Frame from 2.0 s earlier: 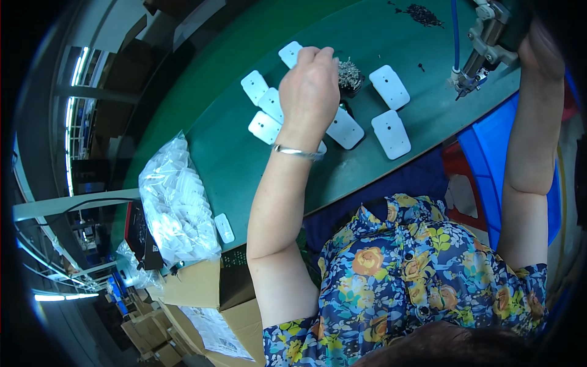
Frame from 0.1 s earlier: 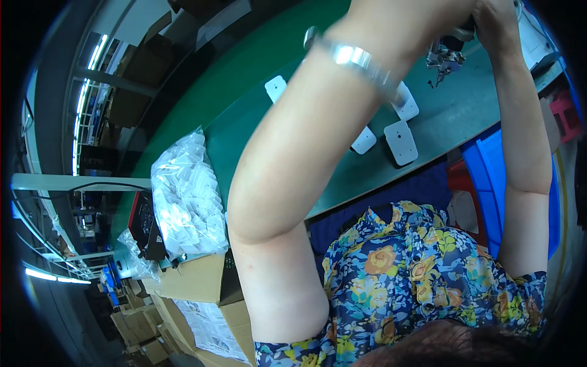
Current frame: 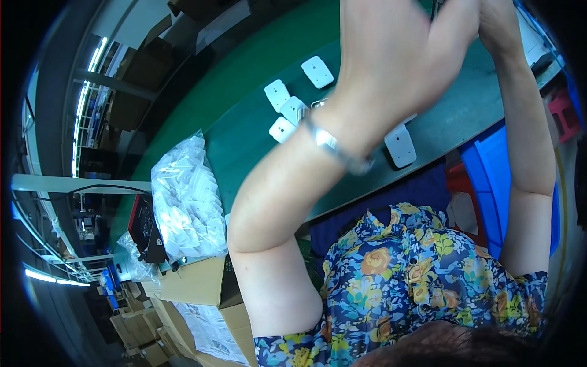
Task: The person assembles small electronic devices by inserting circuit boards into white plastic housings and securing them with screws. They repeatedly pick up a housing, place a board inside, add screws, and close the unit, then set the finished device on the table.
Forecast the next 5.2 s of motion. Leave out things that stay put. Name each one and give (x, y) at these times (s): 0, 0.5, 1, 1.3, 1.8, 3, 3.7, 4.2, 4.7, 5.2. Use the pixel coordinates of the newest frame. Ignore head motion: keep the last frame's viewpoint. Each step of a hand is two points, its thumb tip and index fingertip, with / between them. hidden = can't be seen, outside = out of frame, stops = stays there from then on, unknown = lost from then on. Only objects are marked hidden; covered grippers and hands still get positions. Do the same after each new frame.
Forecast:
hanging electric screwdriver: (443, 49) (425, 43) stops
white plastic cover: (401, 147) (401, 147) (401, 147) (401, 147) (401, 147) (385, 190) (340, 205) (350, 198) (374, 186) (371, 187)
black housing with circuit board: hidden hidden hidden hidden hidden (365, 182) (321, 205) (330, 198) (355, 192) (339, 202)
small black plastic button: hidden hidden hidden hidden hidden (386, 180) (341, 196) (349, 189) (371, 180) (369, 182)
left hand: (464, 11)/outside (447, 317)/(451, 310) (480, 323)/(486, 317) (481, 325)/(488, 320) (470, 334)/(480, 329) (367, 194)/(369, 163) (332, 218)/(331, 184) (345, 209)/(338, 177) (364, 205)/(353, 175) (333, 199)/(332, 178)
right hand: outside (519, 301)/(499, 312) (533, 300)/(521, 302) (527, 309)/(512, 309) (480, 217)/(473, 204) (386, 213)/(370, 159) (346, 238)/(329, 182) (351, 229)/(339, 173) (379, 199)/(363, 157) (383, 171)/(361, 155)

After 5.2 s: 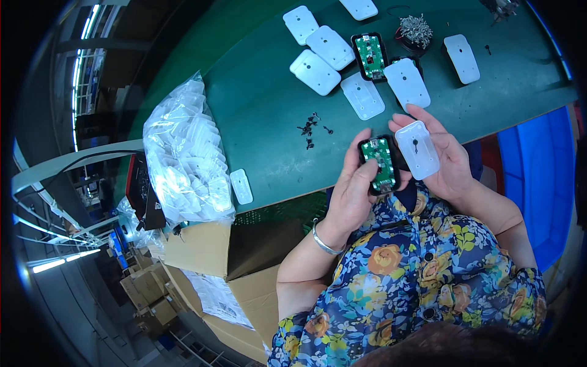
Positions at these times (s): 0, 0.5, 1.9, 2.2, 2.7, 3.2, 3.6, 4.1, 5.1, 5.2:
white plastic cover: (417, 150) (416, 153) (439, 147) (451, 140) (426, 172) (374, 196) (358, 189) (332, 181) (313, 176) (315, 173)
black housing with circuit board: (379, 164) (374, 149) (349, 143) stops
small black plastic button: (415, 144) (416, 146) (436, 141) hidden hidden hidden hidden hidden hidden hidden
small black plastic button: hidden hidden hidden hidden hidden hidden hidden hidden (310, 130) (320, 145)
left hand: (370, 159)/(368, 131) (366, 145)/(355, 120) (431, 159)/(424, 124) (440, 150)/(433, 114) (414, 176)/(415, 146) (363, 191)/(370, 174) (350, 189)/(356, 173) (330, 184)/(328, 168) (324, 184)/(311, 162) (326, 181)/(311, 157)
right hand: (434, 134)/(408, 108) (430, 138)/(412, 111) (442, 144)/(449, 140) (493, 98)/(498, 96) (520, 57)/(517, 48) (334, 128)/(327, 122) (336, 131)/(331, 125) (325, 120)/(326, 115) (320, 131)/(317, 124) (325, 142)/(322, 135)

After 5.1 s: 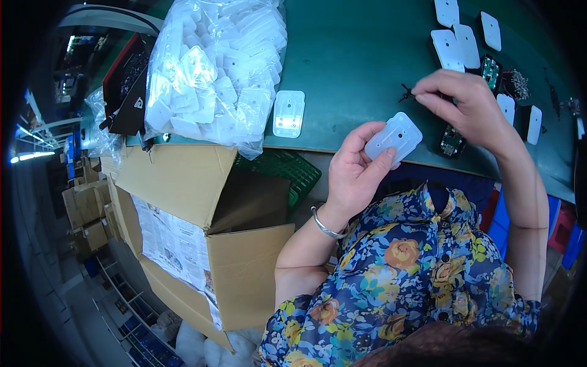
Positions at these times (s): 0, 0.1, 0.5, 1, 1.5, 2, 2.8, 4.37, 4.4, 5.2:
white plastic cover: (394, 139) (400, 137) (424, 129) (433, 136) (434, 136) (435, 136) (436, 137) (453, 160) (453, 160) (460, 161)
small black plastic button: (412, 94) (422, 113) (443, 131) (443, 134) (442, 136) (441, 137) (442, 137) (457, 160) (457, 160) (465, 160)
left hand: (391, 153)/(383, 124) (397, 151)/(388, 120) (424, 147)/(412, 110) (436, 156)/(430, 122) (437, 156)/(430, 121) (437, 153)/(433, 123) (436, 148)/(432, 126) (446, 166)/(447, 143) (445, 167)/(447, 143) (452, 167)/(454, 144)
right hand: (424, 101)/(423, 93) (431, 114)/(428, 106) (446, 135)/(448, 127) (447, 139)/(453, 131) (446, 140)/(453, 133) (447, 136)/(453, 135) (445, 140)/(454, 139) (460, 168)/(461, 151) (460, 168)/(462, 151) (487, 177)/(476, 137)

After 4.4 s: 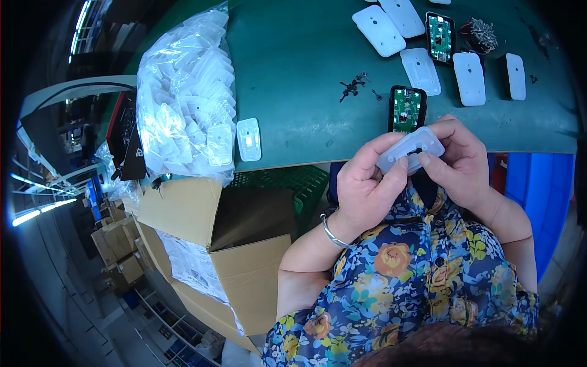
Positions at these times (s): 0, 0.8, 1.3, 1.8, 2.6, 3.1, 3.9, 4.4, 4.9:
white plastic cover: (411, 152) (415, 153) (469, 138) (453, 141) (455, 148) (441, 145) (414, 140) (403, 146) (282, 52)
black housing with circuit board: (407, 110) (407, 110) (407, 110) (407, 121) (408, 143) (443, 149) (405, 117) (394, 122) hidden
small black plastic button: (416, 151) (421, 151) (478, 135) (459, 135) (459, 142) (442, 139) (412, 136) (402, 144) (279, 43)
left hand: (403, 162)/(400, 135) (409, 162)/(407, 134) (411, 165)/(380, 111) (407, 150)/(378, 101) (395, 153)/(389, 108) (438, 167)/(434, 110) (411, 162)/(388, 95) (404, 155)/(387, 104) (283, 50)/(266, 33)
right hand: (422, 159)/(421, 139) (451, 166)/(431, 119) (495, 121)/(452, 97) (475, 114)/(435, 109) (476, 113)/(432, 114) (481, 116)/(418, 98) (433, 157)/(421, 103) unknown

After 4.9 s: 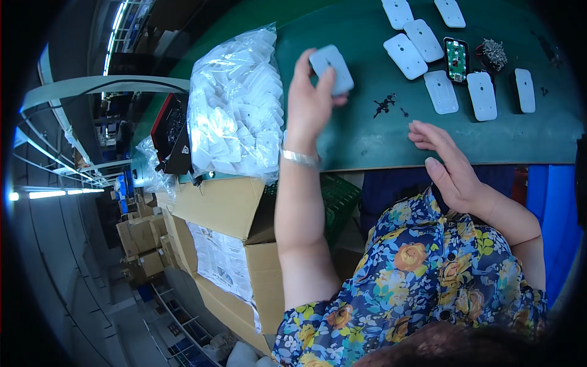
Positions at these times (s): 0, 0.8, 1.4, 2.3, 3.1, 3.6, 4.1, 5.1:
white plastic cover: (331, 71) (301, 45) stops
white plastic cover: (482, 95) (482, 95) (481, 108) (478, 154) (449, 156) (452, 163) (457, 160) (411, 178)
black housing with circuit board: hidden (480, 84) (483, 110) (472, 120) stops
small black plastic button: hidden (481, 87) (481, 99) (473, 150) (443, 155) (454, 163) (463, 156) hidden
left hand: (332, 69)/(316, 53) (309, 49)/(282, 35) (445, 149)/(440, 108) (454, 164)/(453, 128) (440, 167)/(437, 139) (447, 178)/(443, 145) (448, 164)/(447, 139) (400, 163)/(413, 153)
right hand: (430, 162)/(419, 123) (488, 141)/(498, 102) (479, 133)/(483, 79) (518, 156)/(455, 136) (473, 155)/(469, 129) (458, 169)/(463, 160) (467, 159)/(474, 155) (554, 109)/(552, 104)

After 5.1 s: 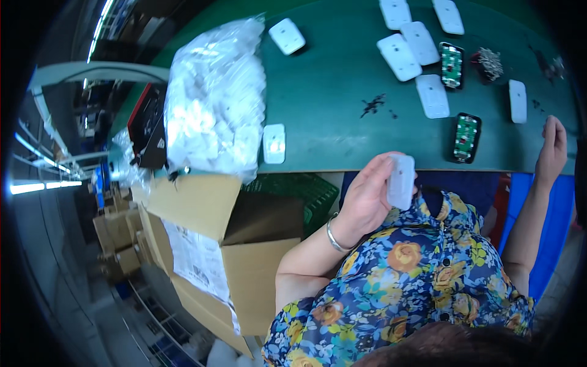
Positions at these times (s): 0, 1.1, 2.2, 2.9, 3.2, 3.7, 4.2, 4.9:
white plastic cover: (400, 182) (417, 165) (423, 167) (423, 164) (421, 161) (431, 162) (431, 167) (504, 151)
small black plastic button: hidden (429, 155) hidden hidden (430, 160) (436, 163) (435, 168) (512, 149)
left hand: (389, 165)/(402, 156) (414, 175)/(410, 142) (423, 177)/(423, 147) (423, 176)/(421, 146) (421, 168)/(418, 142) (423, 173)/(423, 146) (423, 176)/(425, 150) (458, 173)/(464, 113)
right hand: (544, 118)/(542, 114) (439, 157)/(439, 149) (453, 177)/(457, 172) (456, 180)/(454, 171) (450, 166)/(446, 152) (441, 164)/(438, 148) (441, 170)/(439, 154) (528, 139)/(498, 109)

